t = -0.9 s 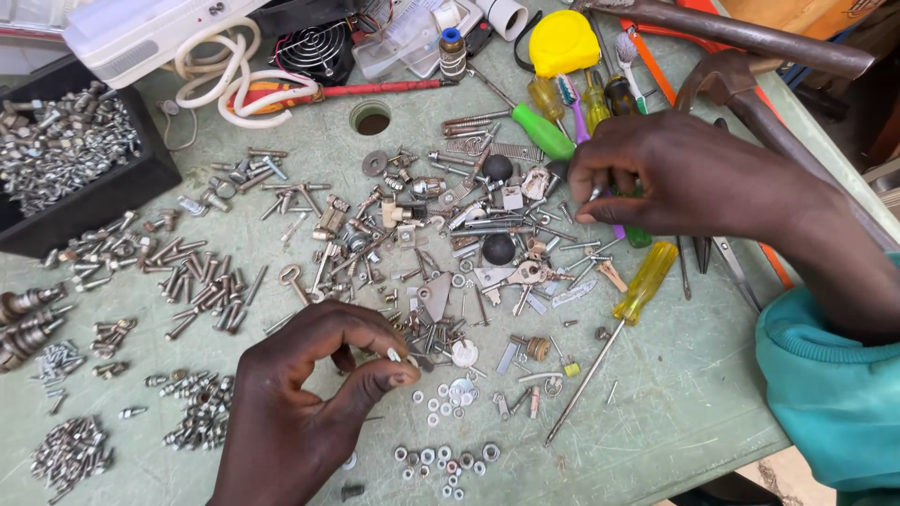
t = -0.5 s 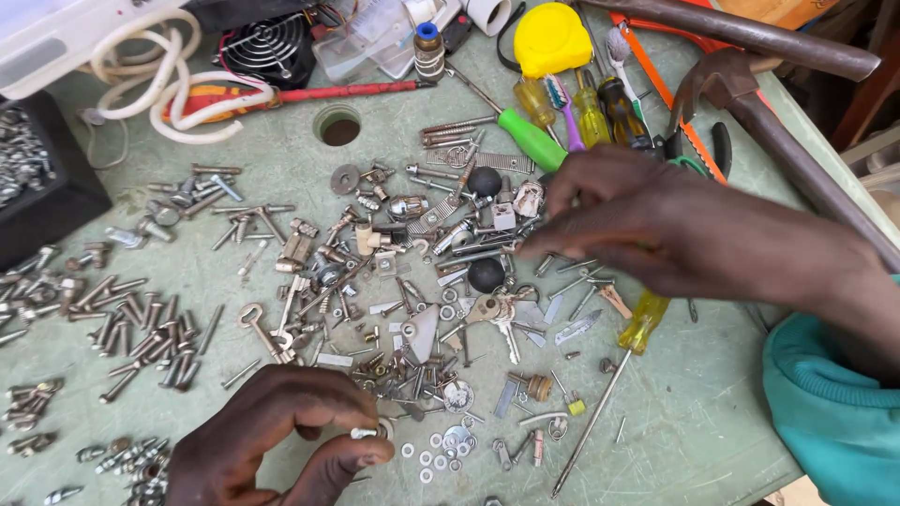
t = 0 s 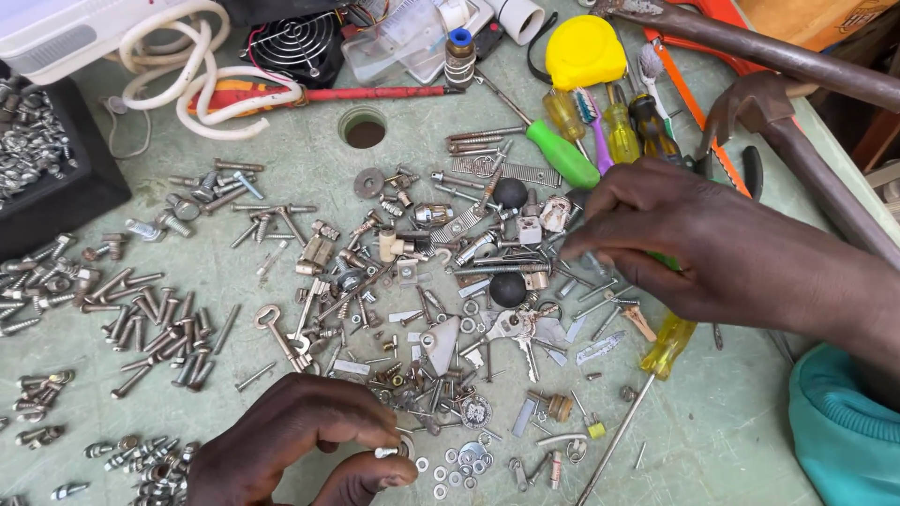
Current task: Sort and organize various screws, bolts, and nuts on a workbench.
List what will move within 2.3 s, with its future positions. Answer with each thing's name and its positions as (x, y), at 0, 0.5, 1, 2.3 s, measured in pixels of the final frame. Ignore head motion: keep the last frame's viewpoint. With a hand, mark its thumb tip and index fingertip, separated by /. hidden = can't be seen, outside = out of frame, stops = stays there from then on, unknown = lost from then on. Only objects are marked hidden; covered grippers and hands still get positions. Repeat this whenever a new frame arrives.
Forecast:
small silver screw: (385, 453) (388, 455) (376, 452) (127, 441)
flat pale metal latch piece: (555, 214) (600, 184) (598, 225) hidden
left hand: (415, 449)/(395, 450) (419, 462)/(397, 454) (397, 453)/(395, 457) (157, 449)/(146, 457)
right hand: (602, 262)/(563, 255) (611, 209)/(594, 171) (591, 258)/(575, 226) (486, 318)/(451, 311)

